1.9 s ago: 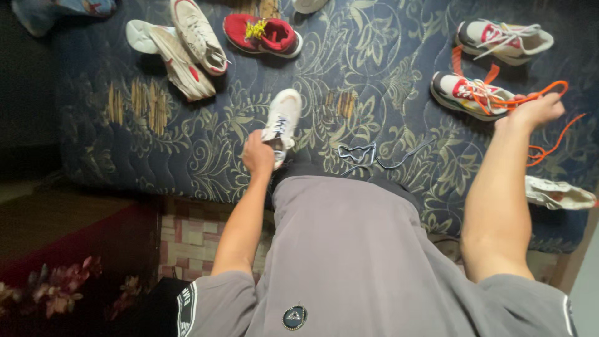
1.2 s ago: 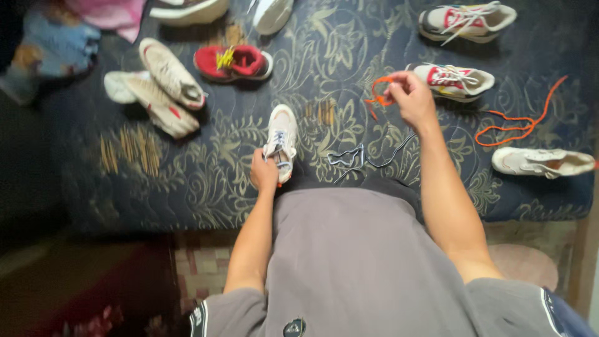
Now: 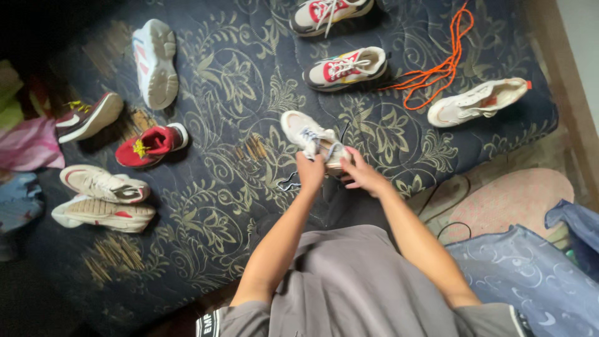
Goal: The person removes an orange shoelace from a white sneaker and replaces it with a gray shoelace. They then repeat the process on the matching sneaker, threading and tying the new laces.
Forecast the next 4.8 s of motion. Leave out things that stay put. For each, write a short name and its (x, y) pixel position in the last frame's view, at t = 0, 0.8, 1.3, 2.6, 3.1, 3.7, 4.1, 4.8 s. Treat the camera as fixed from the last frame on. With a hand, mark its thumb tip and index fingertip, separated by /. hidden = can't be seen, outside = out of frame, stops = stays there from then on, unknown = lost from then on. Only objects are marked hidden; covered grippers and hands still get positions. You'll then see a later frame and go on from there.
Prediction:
white sneaker with gray lacing: (313, 139) (287, 137) (254, 142) (254, 182) (274, 175) (273, 195) (242, 232) (238, 251)
unlaced white sneaker with orange heel tab: (478, 102) (478, 102) (478, 102) (478, 102) (485, 108) (409, 147) (268, 178) (196, 210)
gray shoelace: (291, 183) (291, 183) (291, 183) (367, 117) (420, 68) stops
gray shoelace: (310, 137) (285, 135) (251, 142) (247, 185) (267, 177) (266, 197) (236, 234) (235, 249)
left hand: (317, 156)/(310, 154) (298, 163)/(293, 165) (256, 181)/(240, 172) (261, 195)/(253, 189) (280, 188)/(270, 182) (277, 207)/(268, 201) (246, 243)/(237, 236) (242, 267)/(229, 256)
right hand: (342, 162)/(346, 151) (317, 160)/(317, 148) (292, 162)/(289, 146) (383, 126)/(386, 127) (467, 116)/(495, 104) (409, 148)/(413, 146) (291, 183)/(288, 179) (243, 230)/(243, 225)

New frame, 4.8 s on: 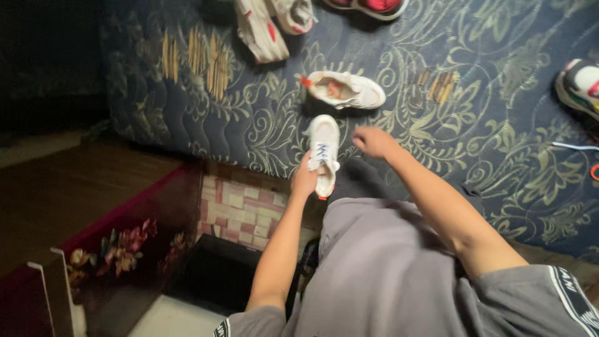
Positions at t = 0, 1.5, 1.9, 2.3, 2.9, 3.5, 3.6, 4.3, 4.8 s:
white sneaker with gray lacing: (323, 154) (456, 148) (450, 129) (439, 127) (411, 124) (430, 122) (438, 119) (457, 122) (450, 126)
gray shoelace: (322, 152) hidden (453, 141) (464, 140) (477, 142) (435, 116) (440, 110) (456, 112) (441, 121)
left hand: (316, 171)/(310, 152) (429, 151)/(452, 132) (414, 139)/(436, 117) (404, 136)/(426, 113) (385, 131)/(398, 113) (413, 130)/(417, 110) (426, 130)/(423, 110) (451, 122)/(456, 121) (437, 125)/(433, 119)
right hand: (354, 142)/(354, 137) (452, 147)/(450, 147) (461, 141)/(449, 144) (492, 134)/(481, 134) outside/(593, 164) (425, 140)/(441, 128) (431, 142)/(452, 120) (475, 142)/(476, 122) (466, 147)/(462, 127)

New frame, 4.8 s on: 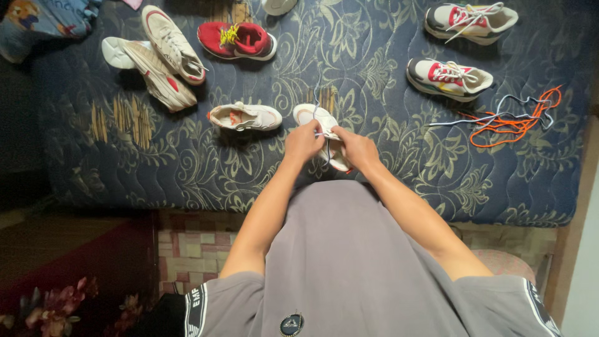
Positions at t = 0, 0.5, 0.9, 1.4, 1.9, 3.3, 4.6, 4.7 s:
white sneaker with gray lacing: (324, 134) (319, 141) (333, 138) (327, 145) (339, 157) (341, 156) (321, 148) (323, 149)
gray shoelace: (322, 133) (315, 134) (316, 129) (318, 122) (298, 143) (325, 148) (313, 147) (314, 148)
left hand: (320, 136)/(316, 133) (311, 136)/(305, 132) (293, 115)/(303, 120) (323, 139)/(322, 125) (251, 113)/(252, 113) (300, 122)/(300, 119) (307, 137)/(309, 139) (316, 142)/(316, 146)
right hand: (343, 147)/(333, 132) (340, 152)/(329, 134) (352, 147)/(344, 130) (348, 150)/(334, 134) (361, 158)/(346, 144) (365, 158)/(353, 145) (346, 147)/(333, 135) (347, 148)/(334, 137)

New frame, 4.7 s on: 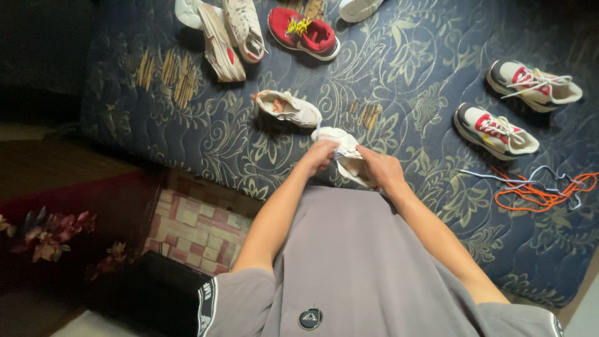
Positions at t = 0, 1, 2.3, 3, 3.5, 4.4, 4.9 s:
white sneaker with gray lacing: (344, 156) (358, 155) (371, 146) (370, 129) (362, 128) (362, 135) (338, 133)
gray shoelace: (334, 154) (345, 152) (348, 142) (368, 137) (361, 125) (353, 128) (360, 135)
left hand: (338, 148)/(336, 152) (331, 135)/(337, 146) (322, 130)/(325, 127) (390, 174)/(384, 177) (368, 147)/(345, 116) (350, 150)/(346, 124) (333, 140)/(321, 120)
right hand: (368, 162)/(359, 148) (382, 162)/(373, 149) (393, 161)/(391, 143) (391, 151)/(392, 130) (382, 154)/(384, 131) (357, 140)/(359, 131) (406, 148)/(406, 146)

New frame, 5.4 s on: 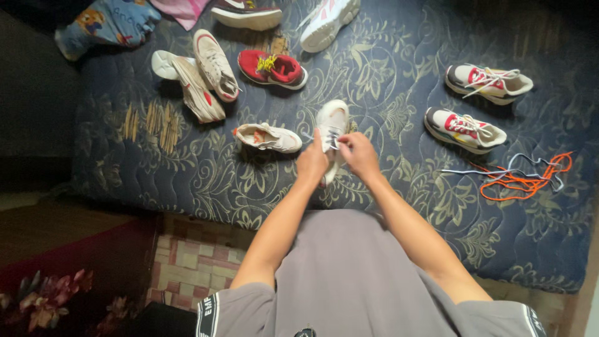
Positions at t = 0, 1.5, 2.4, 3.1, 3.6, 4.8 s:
white sneaker with gray lacing: (330, 138) (337, 147) (329, 151) (345, 151) (332, 159) (345, 156)
gray shoelace: (332, 138) (352, 141) (356, 148) (343, 148) (336, 155) (336, 163)
left hand: (326, 149)/(313, 127) (328, 153)/(319, 135) (327, 161)/(314, 144) (335, 160)/(329, 141) (324, 166)/(318, 154) (331, 160)/(323, 157)
right hand: (343, 146)/(342, 141) (376, 134)/(383, 125) (392, 148)/(397, 147) (347, 149)/(350, 147) (340, 151)/(341, 147) (338, 157)/(345, 157)

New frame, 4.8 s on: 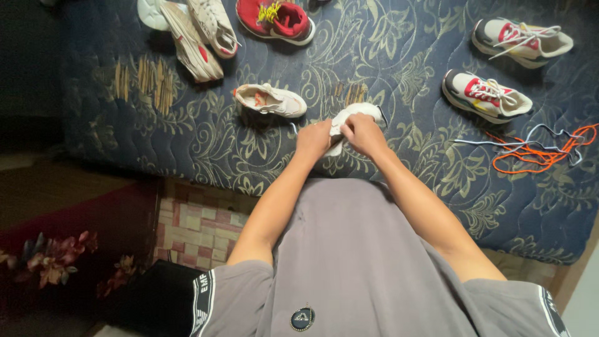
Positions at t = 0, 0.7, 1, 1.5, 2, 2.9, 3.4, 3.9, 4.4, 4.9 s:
white sneaker with gray lacing: (348, 127) (331, 132) (331, 131) (325, 132) (317, 133) (320, 120) (327, 134) (335, 135) stops
gray shoelace: (339, 134) (345, 129) (342, 128) (347, 122) (365, 115) (329, 116) (345, 122) (345, 127) (348, 127) (364, 116)
left hand: (333, 131)/(325, 128) (313, 134)/(318, 126) (309, 135)/(313, 126) (305, 134)/(306, 132) (297, 139)/(298, 136) (309, 128)/(305, 127) (313, 139)/(311, 139) (321, 142)/(320, 141) (327, 142)/(324, 142) (327, 145)/(322, 145)
right hand: (341, 128)/(348, 128) (369, 114)/(365, 121) (371, 116)/(365, 120) (380, 120)/(362, 114) (398, 115)/(393, 125) (352, 129)/(353, 128) (397, 91)/(401, 84) (350, 138)/(350, 127) (353, 146)/(357, 137) (385, 96)/(385, 89)

